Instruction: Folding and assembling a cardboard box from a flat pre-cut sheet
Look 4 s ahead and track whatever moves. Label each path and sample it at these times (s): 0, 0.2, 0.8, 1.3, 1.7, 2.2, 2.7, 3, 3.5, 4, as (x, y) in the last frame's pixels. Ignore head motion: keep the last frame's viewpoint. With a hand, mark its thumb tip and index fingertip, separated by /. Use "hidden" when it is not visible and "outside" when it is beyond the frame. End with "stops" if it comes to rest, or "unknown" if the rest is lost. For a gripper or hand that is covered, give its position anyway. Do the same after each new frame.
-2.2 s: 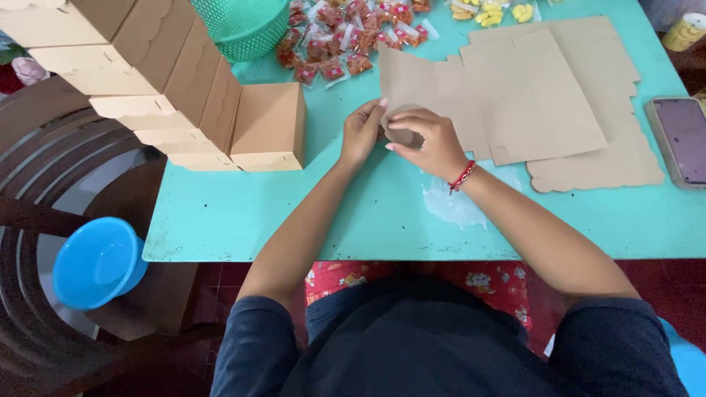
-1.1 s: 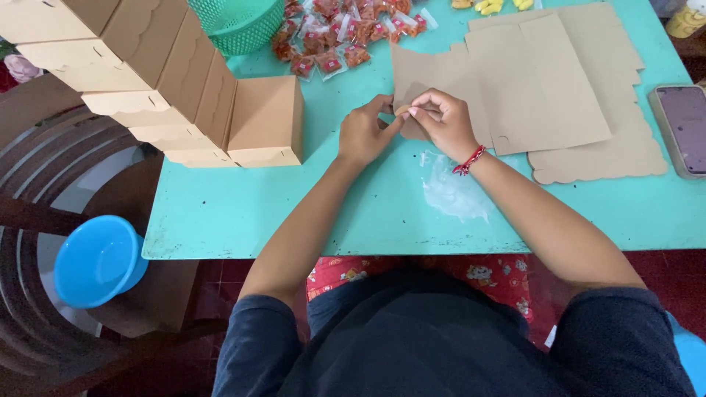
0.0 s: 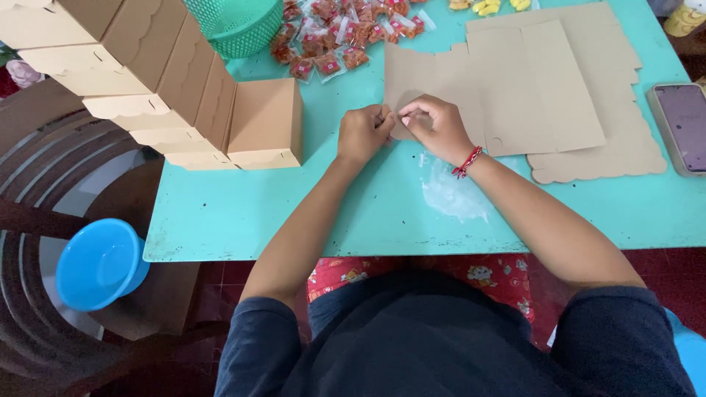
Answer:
flat pre-cut brown cardboard box sheet: (490, 92) (490, 92) (487, 92) (485, 93) (480, 93) (466, 94) (459, 89) (457, 89) (458, 88) (464, 93)
left hand: (393, 117)/(383, 131) (391, 114)/(381, 132) (386, 104)/(382, 132) (385, 105)/(383, 131) (382, 98)/(383, 125) (420, 136)/(409, 100) (414, 136)/(406, 104) (414, 136)/(407, 106) (414, 129)/(405, 100) (401, 120)/(398, 134)
right hand: (405, 119)/(400, 114) (400, 125)/(396, 118) (402, 135)/(400, 116) (405, 135)/(402, 120) (406, 126)/(405, 119) (397, 123)/(393, 126) (401, 133)/(386, 126) (401, 130)/(389, 128) (398, 121)/(392, 126) (400, 124)/(402, 130)

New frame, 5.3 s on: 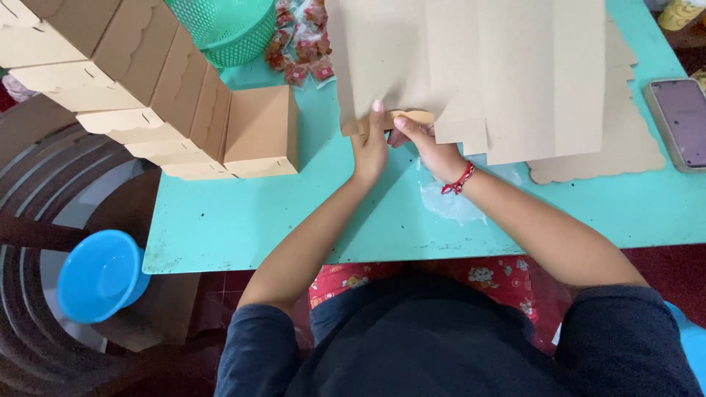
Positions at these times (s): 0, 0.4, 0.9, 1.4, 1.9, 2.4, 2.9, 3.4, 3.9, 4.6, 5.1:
flat pre-cut brown cardboard box sheet: (469, 61) (501, 49) (492, 49) (506, 41) (516, 46) (518, 47) (513, 47) (487, 58) (460, 76) stops
left hand: (374, 102)/(393, 136) (405, 110)/(395, 107) (402, 103)/(395, 103) (403, 104)/(399, 102) (403, 103)/(403, 105) (398, 99)/(405, 110) (397, 102)/(401, 117) (407, 108)/(405, 117) stops
right hand: (392, 126)/(393, 120) (414, 98)/(408, 115) (414, 99)/(415, 110) (445, 74)/(424, 99) (450, 74)/(431, 100) (455, 76)/(433, 105) (450, 77)/(435, 104) (427, 93)/(421, 120) (416, 102)/(415, 120) (436, 91)/(422, 122) (435, 89)/(418, 123)

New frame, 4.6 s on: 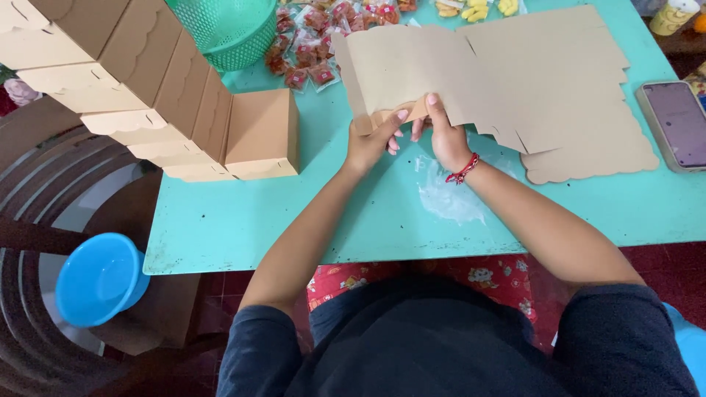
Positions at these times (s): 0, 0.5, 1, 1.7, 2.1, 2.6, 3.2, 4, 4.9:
flat pre-cut brown cardboard box sheet: (458, 82) (456, 86) (441, 102) (415, 84) (408, 81) (400, 92) (398, 91) (411, 78) (416, 78)
left hand: (404, 112)/(402, 126) (402, 111)/(402, 123) (421, 113)/(422, 136) (373, 107)/(394, 112) (364, 108)/(392, 109) (388, 106)/(390, 109) (376, 107)/(378, 109) (388, 121)/(392, 127) (396, 111)/(415, 137)
right hand: (433, 95)/(419, 125) (432, 94)/(415, 126) (399, 114)/(399, 137) (427, 103)/(394, 143) (442, 95)/(401, 135) (416, 112)/(394, 145) (403, 133)/(403, 140) (409, 111)/(417, 133) (418, 108)/(420, 136)

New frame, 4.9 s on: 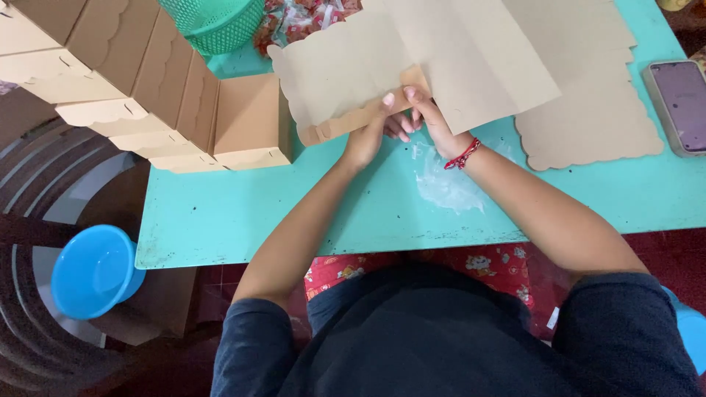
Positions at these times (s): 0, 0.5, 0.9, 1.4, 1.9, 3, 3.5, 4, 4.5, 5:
flat pre-cut brown cardboard box sheet: (413, 57) (404, 65) (404, 60) (401, 67) (400, 65) (403, 63) (406, 64) (407, 62) (407, 59) (399, 59)
left hand: (391, 93)/(412, 121) (401, 97)/(409, 122) (398, 99)/(407, 121) (400, 101)/(409, 120) (397, 99)/(406, 124) (396, 100)/(407, 123) (399, 100)/(409, 125) (405, 101)/(411, 122) stops
right hand: (415, 90)/(417, 120) (410, 83)/(413, 120) (406, 86)/(412, 123) (400, 88)/(399, 125) (406, 89)/(409, 130) (408, 88)/(415, 124) (406, 91)/(415, 123) (404, 95)/(412, 125) (398, 88)/(403, 124) (393, 86)/(394, 121)

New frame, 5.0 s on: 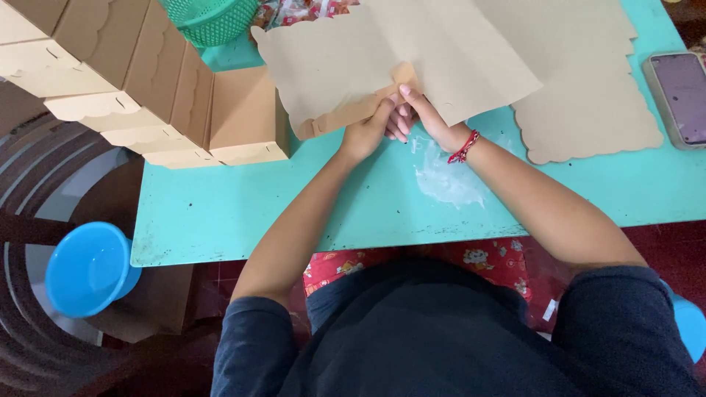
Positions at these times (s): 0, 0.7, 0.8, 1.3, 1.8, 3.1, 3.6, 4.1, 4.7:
flat pre-cut brown cardboard box sheet: (397, 53) (395, 62) (394, 63) (397, 65) (397, 69) (396, 76) (392, 72) (380, 62) (380, 58)
left hand: (406, 96)/(410, 115) (393, 92)/(406, 114) (391, 92)/(406, 117) (391, 94)/(404, 121) (390, 95)/(402, 131) (389, 90)/(402, 116) (379, 87)/(403, 118) (355, 78)/(385, 90) (358, 76)/(379, 87)
right hand: (391, 80)/(392, 116) (387, 92)/(396, 113) (387, 94)/(396, 113) (394, 97)/(408, 124) (393, 96)/(403, 133) (403, 84)/(407, 116) (413, 78)/(412, 112) (453, 78)/(412, 71) (440, 70)/(481, 48)

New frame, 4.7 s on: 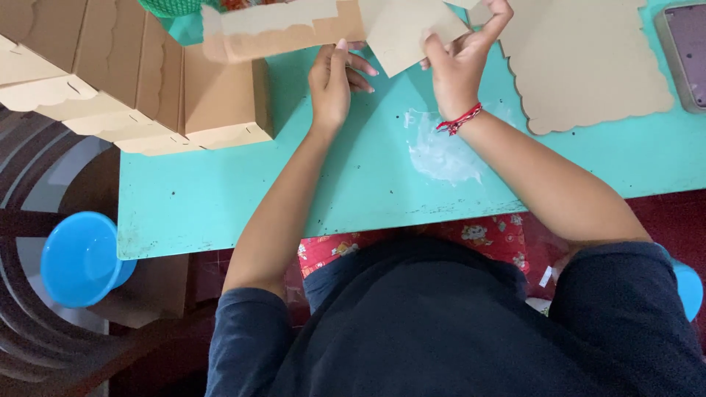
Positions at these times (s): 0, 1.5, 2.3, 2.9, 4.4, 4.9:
flat pre-cut brown cardboard box sheet: (364, 20) (334, 28) (326, 25) (314, 31) (323, 19) (315, 27)
left hand: (339, 42)/(365, 53) (343, 51)/(353, 52) (358, 55)/(349, 54) (402, 99)/(390, 71) (376, 48)/(389, 69) (385, 26)/(367, 42)
right hand: (432, 31)/(478, 3) (392, 61)/(376, 57) (393, 83)/(378, 80) (402, 82)/(383, 83) (372, 78)/(376, 83) (396, 41)/(393, 53)

